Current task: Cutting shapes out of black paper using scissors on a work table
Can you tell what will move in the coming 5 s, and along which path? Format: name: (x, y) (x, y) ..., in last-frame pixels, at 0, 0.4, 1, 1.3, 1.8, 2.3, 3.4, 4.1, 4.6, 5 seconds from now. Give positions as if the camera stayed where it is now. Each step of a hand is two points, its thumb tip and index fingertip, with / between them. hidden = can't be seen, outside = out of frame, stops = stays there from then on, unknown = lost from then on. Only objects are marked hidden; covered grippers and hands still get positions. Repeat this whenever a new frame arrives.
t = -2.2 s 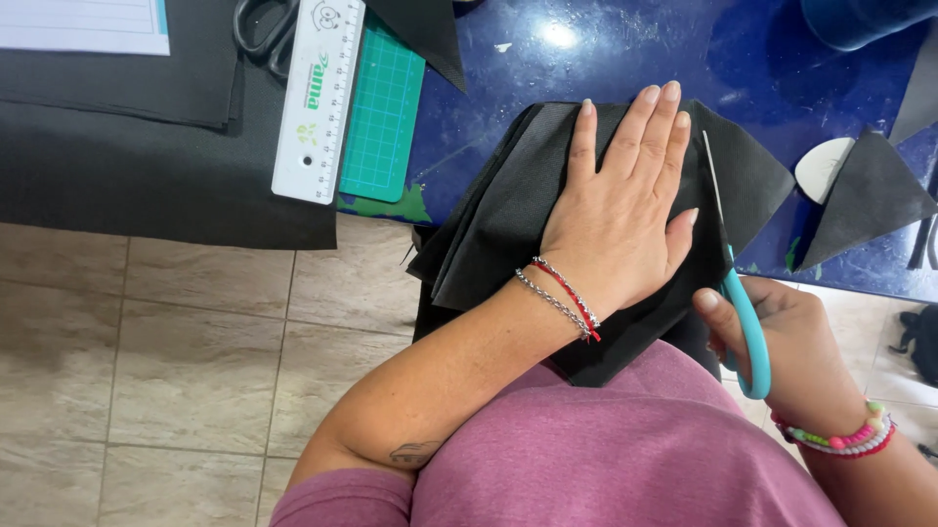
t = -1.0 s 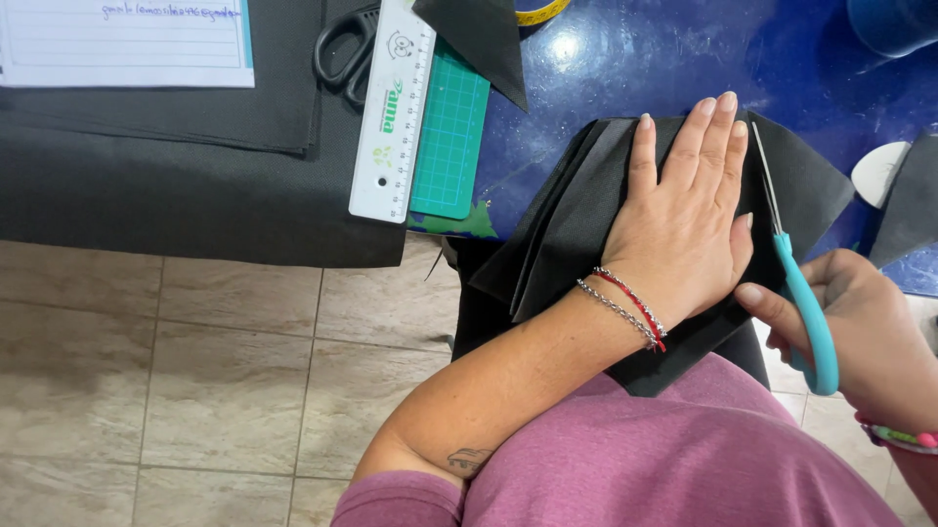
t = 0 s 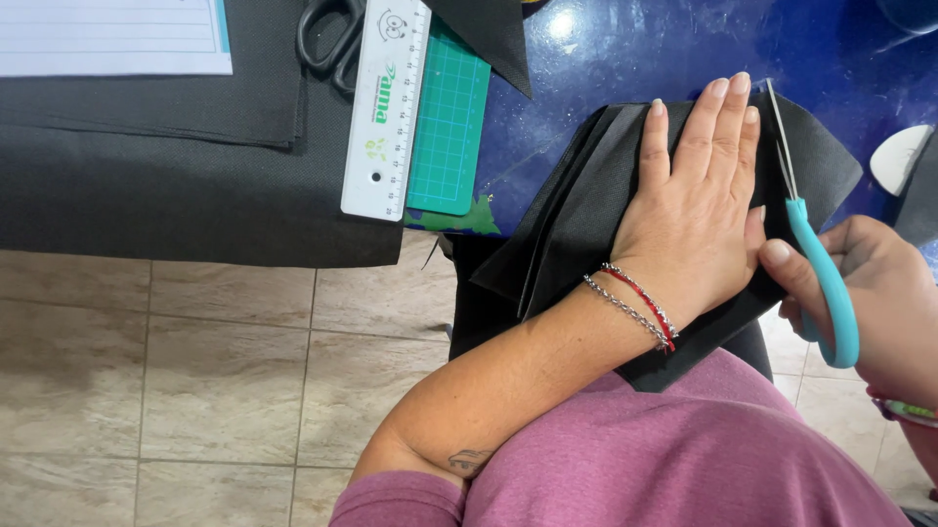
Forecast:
teal-handled scissors: (805, 237) (799, 232) (796, 228) (794, 221) (787, 218) (790, 208) outside stops
black pentagon-shaped sheets: (630, 228) (628, 227) (627, 227) (627, 228) (628, 228) (631, 226) (662, 246) (666, 252) (654, 262) (666, 170)
black triangular offcut: hidden hidden hidden hidden hidden hidden (829, 137) (829, 137) (829, 137) (885, 123)
left hand: (763, 213)/(758, 111) (769, 212)/(757, 111) (767, 217)/(757, 112) (758, 209)/(754, 113) (753, 206)/(755, 115) (758, 205)/(756, 110) (813, 217)/(782, 104) (514, 333)/(478, 302) (569, 271)/(555, 222) (610, 99)/(604, 10)
right hand: (764, 245)/(801, 271) (759, 238)/(794, 271) (758, 237)/(790, 285) (757, 227)/(785, 272) (746, 226)/(774, 301) (753, 215)/(779, 264) (800, 300)/(784, 319) (749, 297)/(717, 285) (714, 327)/(688, 323) (807, 273)/(851, 189)

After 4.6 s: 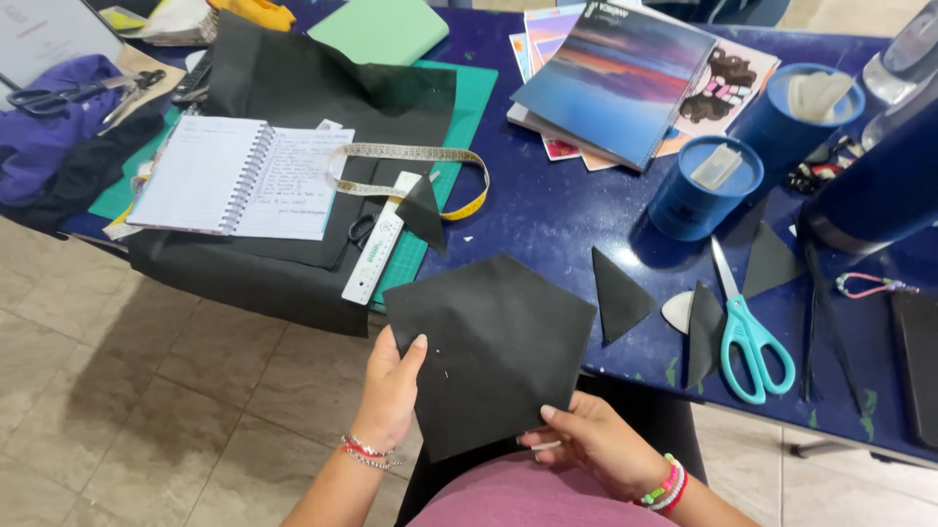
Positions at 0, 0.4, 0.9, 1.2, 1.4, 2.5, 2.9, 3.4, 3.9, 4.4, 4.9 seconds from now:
black pentagon-shaped sheets: (488, 351) (471, 291) (522, 274) (565, 239) (577, 220) (568, 222) (554, 237) (542, 264) (554, 275) (548, 277) (544, 278)
black triangular offcut: (617, 297) (618, 285) (672, 316) stops
left hand: (422, 338)/(425, 316) (423, 254)/(434, 225) (528, 209)/(552, 169) (393, 145)/(461, 156) (466, 245)/(479, 201) (454, 242)/(482, 211) (444, 202)/(386, 130) (449, 226)/(445, 198) (459, 250)/(453, 213) (457, 250)/(455, 230) (449, 202)/(448, 201)
right hand: (541, 411)/(530, 410) (592, 375)/(599, 318) (614, 262)/(633, 163) (637, 192)/(647, 175) (656, 183)/(667, 174) (677, 195)/(660, 171) (663, 204)/(640, 184) (676, 219)/(666, 207) (673, 237)/(686, 187) (664, 232)/(670, 203) (657, 178)/(655, 169)

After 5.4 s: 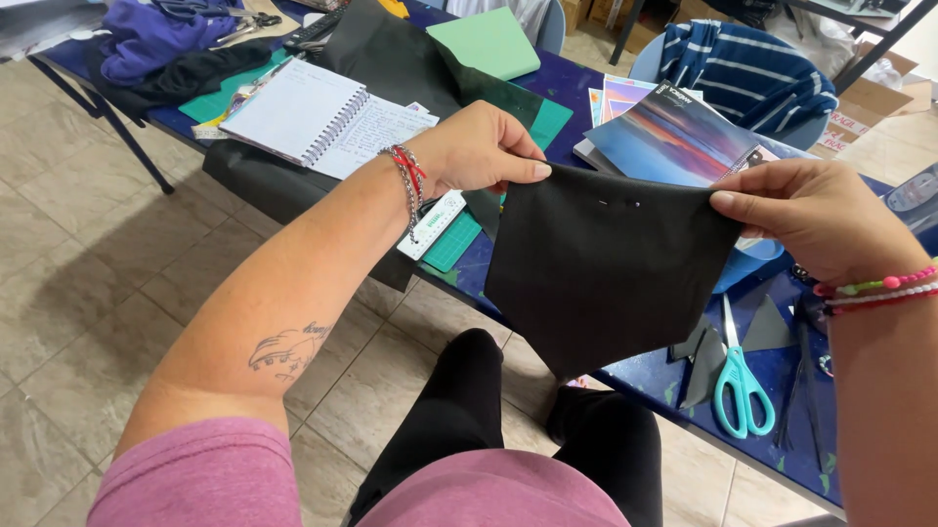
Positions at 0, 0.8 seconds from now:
left hand: (549, 173)/(544, 175) (540, 196)/(535, 199)
right hand: (716, 202)/(708, 194) (684, 224)/(678, 230)

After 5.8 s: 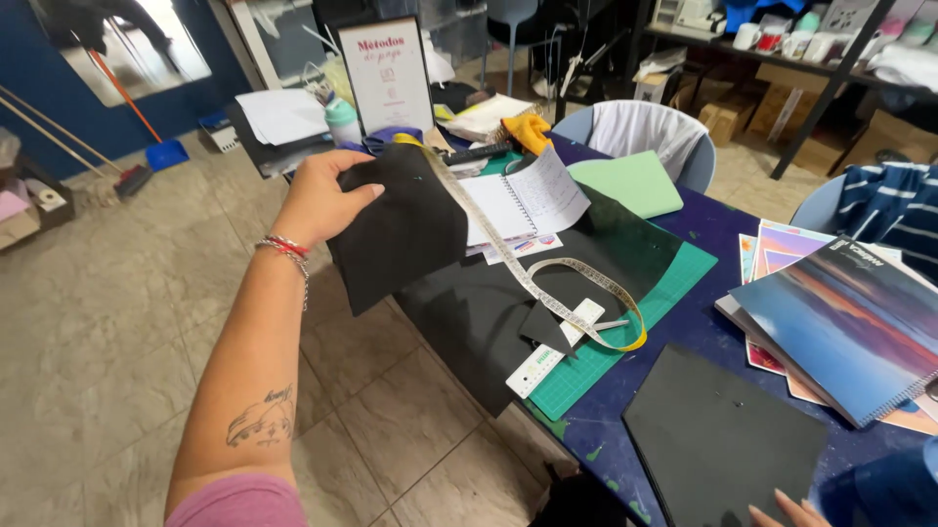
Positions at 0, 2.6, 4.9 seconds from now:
black square sheets: (399, 222) (875, 510) (676, 455)

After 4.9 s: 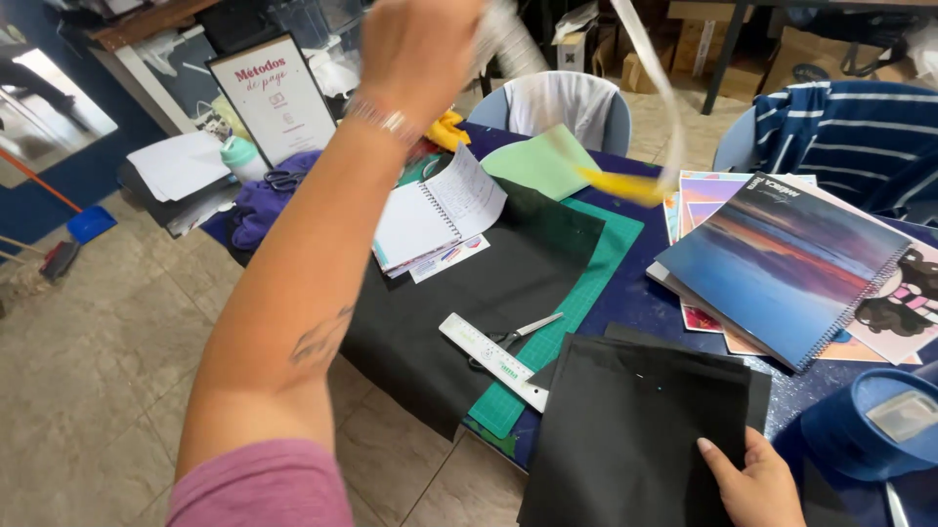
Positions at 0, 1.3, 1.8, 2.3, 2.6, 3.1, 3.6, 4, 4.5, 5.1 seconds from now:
black pentagon-shaped sheets: (759, 395) (759, 395) (759, 395) (662, 422) (660, 418) (848, 464) (745, 511) (675, 453) stops
black square sheets: (638, 436) (649, 438) (624, 457) (491, 445) (420, 467) (555, 471) (625, 425) (590, 485) (586, 487) (598, 508)
yellow and white measuring tape: hidden (407, 199) (438, 257) stops
right hand: (703, 440)/(707, 421) (713, 436)/(720, 424) (690, 455)/(693, 445) (697, 383)/(700, 365) (688, 392)/(711, 353) (858, 473)/(850, 445) (807, 449)/(798, 417) (712, 394)/(706, 380) (709, 385)/(707, 370) (698, 381)/(700, 364)

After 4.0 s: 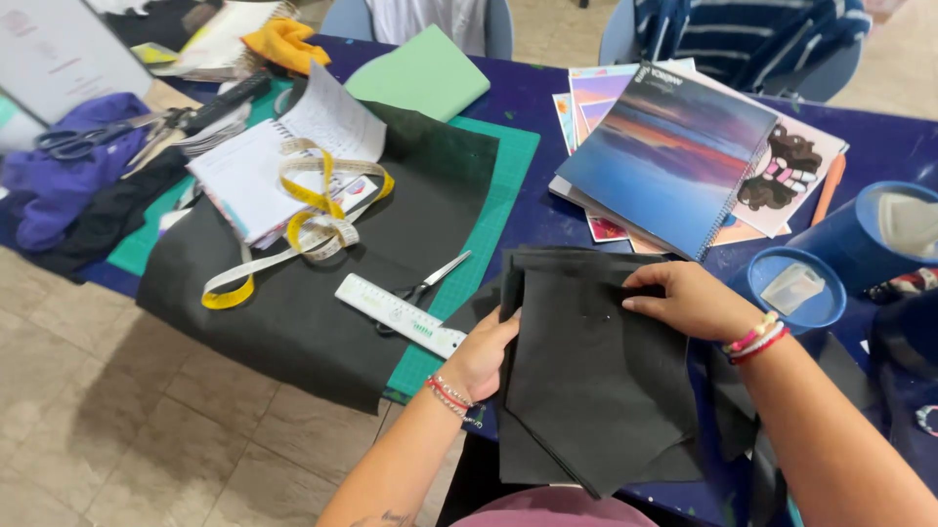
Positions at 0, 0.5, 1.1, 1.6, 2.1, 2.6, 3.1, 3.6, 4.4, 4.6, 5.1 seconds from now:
black pentagon-shaped sheets: (601, 366) (602, 362) (599, 361) (598, 361) (594, 365) (610, 352) (608, 355) (621, 320) (638, 327) (638, 330) (646, 331)
black square sheets: (528, 425) (524, 426) (538, 445) (536, 448) (536, 444) (544, 448) (549, 444) (571, 373) (454, 375) stops
left hand: (523, 312)/(530, 310) (509, 307)/(525, 304) (527, 316)/(530, 300) (529, 323)/(534, 301) (525, 326)/(535, 305) (521, 309)/(548, 300) (542, 391)/(557, 349) (532, 446)/(524, 385) (345, 415)/(351, 375) (333, 440)/(351, 442) (400, 450)/(434, 420)
right hand: (629, 306)/(621, 292) (625, 297)/(621, 281) (614, 294)/(614, 276) (654, 426)/(688, 353) (635, 447)/(659, 381) (588, 478)/(597, 394) (596, 457)/(600, 401) (667, 395)/(646, 351) (663, 397)/(652, 351) (672, 404)/(663, 353) (676, 401)/(667, 351)

